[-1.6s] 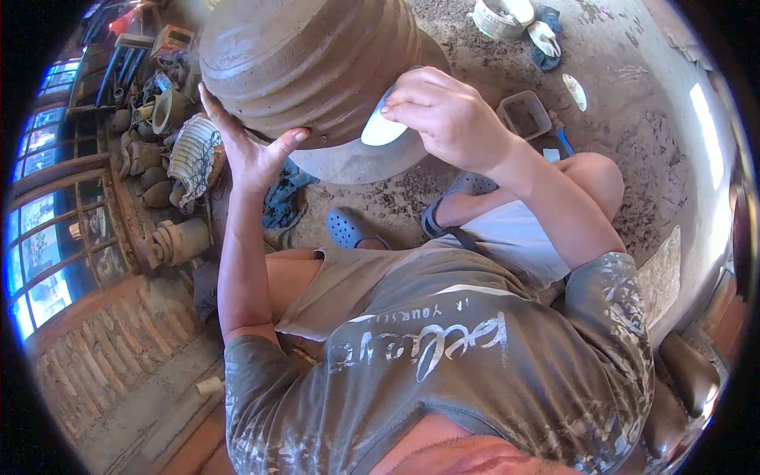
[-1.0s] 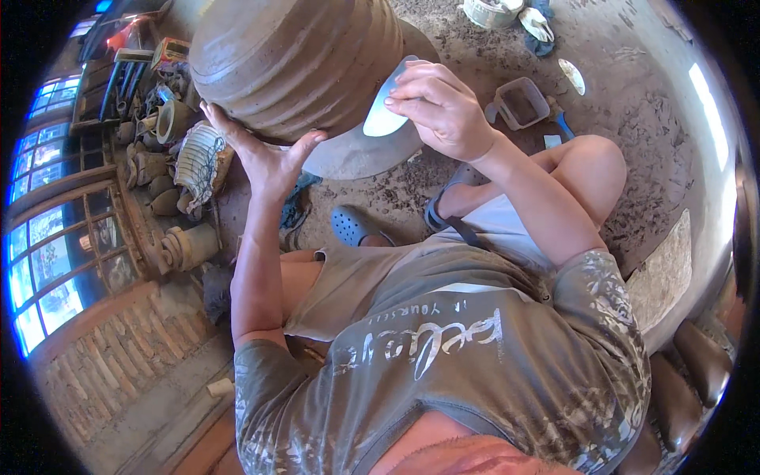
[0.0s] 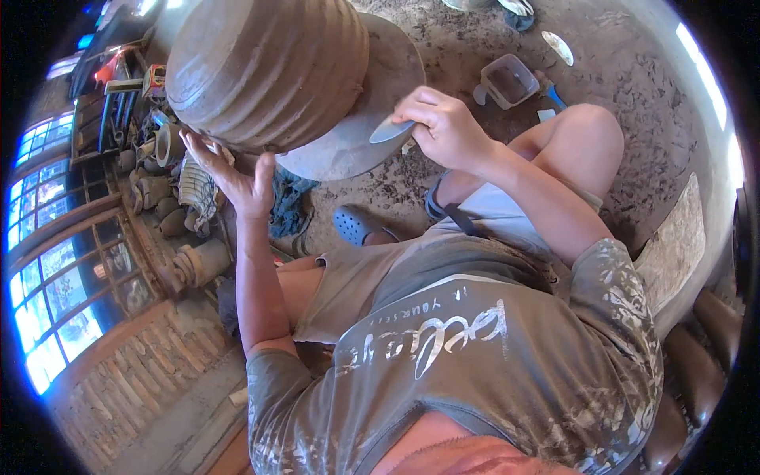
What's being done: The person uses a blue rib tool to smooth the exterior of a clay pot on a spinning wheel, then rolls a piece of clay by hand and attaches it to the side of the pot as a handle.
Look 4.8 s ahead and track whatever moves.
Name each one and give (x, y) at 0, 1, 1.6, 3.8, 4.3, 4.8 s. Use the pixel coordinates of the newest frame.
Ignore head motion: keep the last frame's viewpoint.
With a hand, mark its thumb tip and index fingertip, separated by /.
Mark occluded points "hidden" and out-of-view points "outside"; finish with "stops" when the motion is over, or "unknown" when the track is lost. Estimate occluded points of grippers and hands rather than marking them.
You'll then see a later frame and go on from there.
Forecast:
ribbed clay pot: (268, 69) (270, 67) (270, 60) (249, 75) stops
round pottery wheel: (356, 133) (356, 132) (358, 134) (322, 165) (315, 166) (323, 166)
blue rib tool: (391, 129) (395, 131) (422, 148) (268, 82) (286, 92) (318, 118)
left hand: (275, 152)/(185, 137) (299, 141)/(193, 129) (278, 142)/(213, 132) (327, 124)/(207, 109) stops
right hand: (417, 125)/(397, 121) (405, 120)/(397, 121) (426, 162)/(425, 148) (300, 69)/(255, 80) (313, 84)/(273, 91) (344, 96)/(314, 104)

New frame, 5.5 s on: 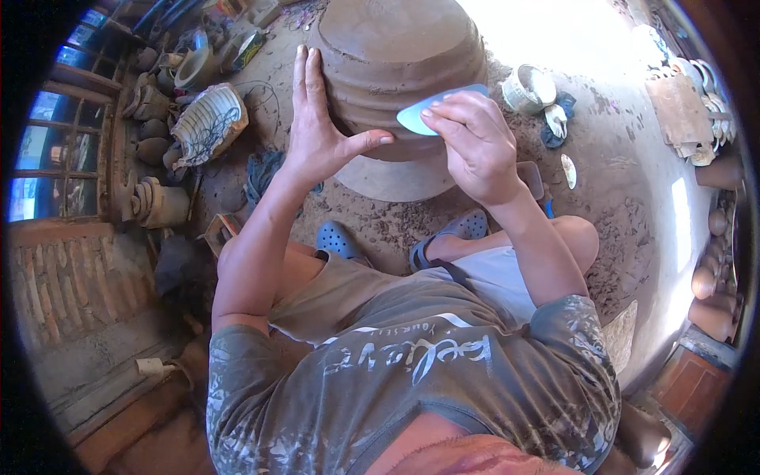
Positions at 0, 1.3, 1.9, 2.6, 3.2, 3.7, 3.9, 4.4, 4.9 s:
ribbed clay pot: (398, 69) (398, 75) (394, 75) (393, 73) (394, 75) (394, 81) stops
blue rib tool: (427, 113) (429, 130) (447, 132) (434, 191) (441, 130) (447, 176) (450, 154) (445, 142) (442, 186)
left hand: (389, 141)/(308, 49) (398, 146)/(307, 58) (379, 145)/(293, 54) (381, 148)/(289, 59) (382, 146)/(291, 62) unknown
right hand: (446, 134)/(429, 118) (455, 139)/(438, 124) (458, 155)/(445, 139) (458, 185)/(441, 182) (451, 144)/(440, 131) (469, 183)/(454, 171) (470, 165)/(459, 152) (453, 162)/(446, 145) (456, 179)/(452, 178)

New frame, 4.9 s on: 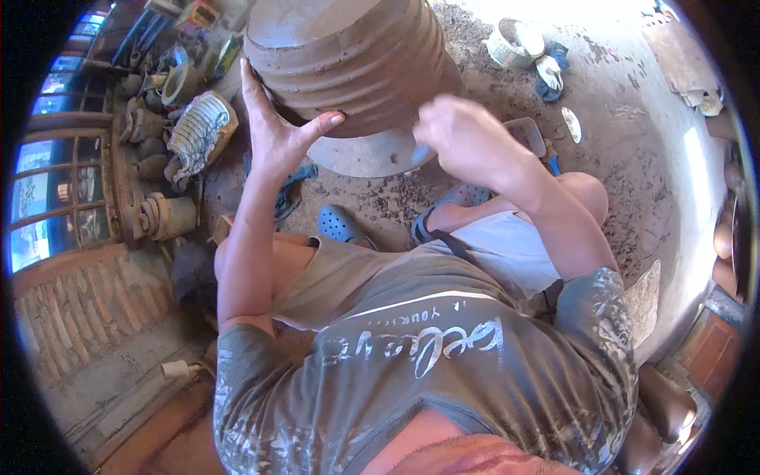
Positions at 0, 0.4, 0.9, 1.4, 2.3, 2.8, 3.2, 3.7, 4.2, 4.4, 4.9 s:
blue rib tool: (422, 154) (416, 113) (430, 181) (440, 196) (404, 140) (396, 127) (424, 171) (404, 117) (410, 130) (408, 122) (413, 146)
right hand: (436, 145)/(432, 144) (441, 124)/(423, 111) (447, 178)/(439, 175) (435, 185)/(435, 185) (420, 148)/(404, 140) (407, 144)/(394, 130) (442, 164)/(430, 166) (415, 135)/(405, 125) (422, 146)/(415, 139) (414, 140)/(409, 131) (426, 147)/(419, 144)

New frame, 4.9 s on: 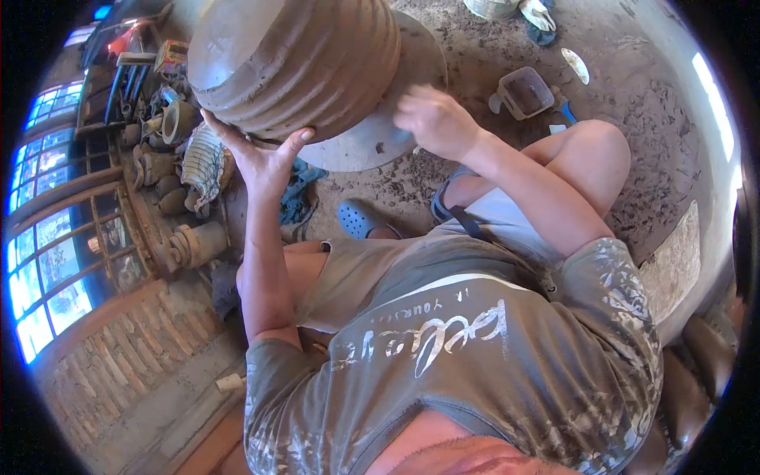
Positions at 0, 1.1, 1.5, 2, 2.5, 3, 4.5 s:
ribbed clay pot: (294, 65) (295, 54) (293, 54) (295, 52) (295, 52) (294, 60) (281, 56)
round pottery wheel: (368, 140) (373, 128) (375, 124) (364, 122) (383, 116) (371, 136) (387, 127)
blue rib tool: (401, 128) (377, 118) (380, 116) (399, 145) (369, 255) (405, 115) (574, 96)
left hand: (315, 134)/(201, 113) (307, 127)/(191, 107) (309, 126)/(195, 106) (313, 120)/(196, 111) (316, 119)/(199, 114) (324, 120)/(206, 108) (278, 89)/(216, 57)
right hand: (415, 125)/(407, 124) (380, 102)/(381, 98) (380, 98)/(379, 93) (390, 129)/(391, 75) (348, 236)/(318, 217) (404, 91)/(406, 87) (567, 57)/(559, 46)

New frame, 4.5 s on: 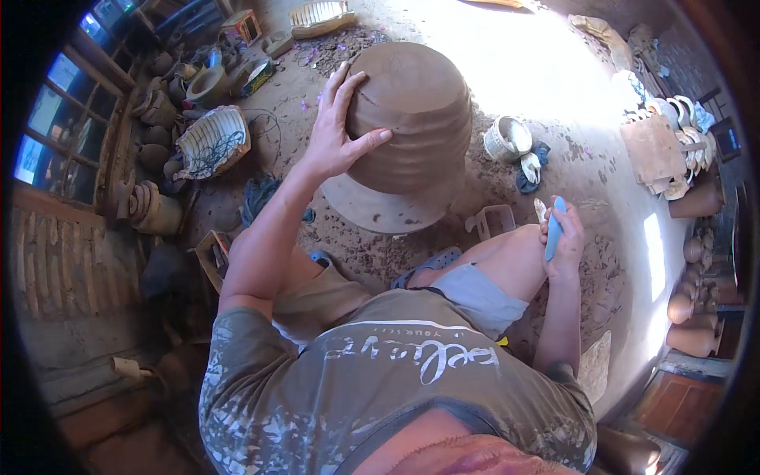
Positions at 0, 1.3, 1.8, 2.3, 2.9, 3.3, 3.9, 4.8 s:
ribbed clay pot: (407, 116) (369, 109) (361, 111) (366, 109) (353, 116) (352, 114) (366, 111) (371, 116)
round pottery wheel: (392, 207) (383, 190) stops
blue rib tool: (555, 229) (484, 334) stops
left hand: (390, 135)/(362, 75) (330, 46)/(323, 44) (316, 53)/(306, 46) (321, 52)/(313, 47) (300, 66)/(291, 60) (298, 57)/(292, 50) (318, 53)/(307, 48) (316, 61)/(308, 54)
right hand: (554, 207)/(551, 200) (535, 313)/(530, 324) (537, 308)/(535, 321) (535, 311)/(539, 310) (570, 298)/(577, 306) (571, 304)/(574, 309) (567, 311)/(570, 318) (577, 299)/(576, 307)

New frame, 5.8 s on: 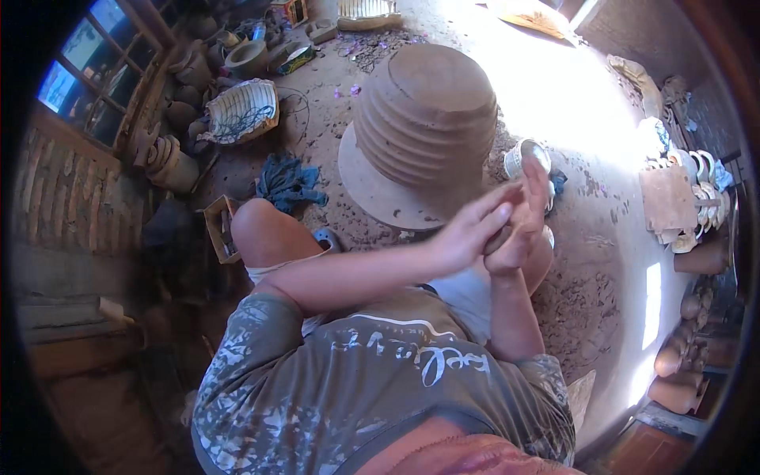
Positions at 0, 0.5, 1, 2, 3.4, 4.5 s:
small lump of clay: (501, 228) (499, 220) (488, 240) (508, 219) (434, 203) (383, 130)
left hand: (509, 207)/(516, 184) (486, 232)/(526, 133) (493, 256)/(506, 147) (502, 188)/(520, 176) (449, 210)/(441, 222) (409, 133)/(410, 138)
right hand: (534, 231)/(535, 164) (545, 236)/(530, 156) (528, 239)/(513, 172) (564, 201)/(556, 154) (447, 221)/(449, 201) (472, 184)/(475, 178)

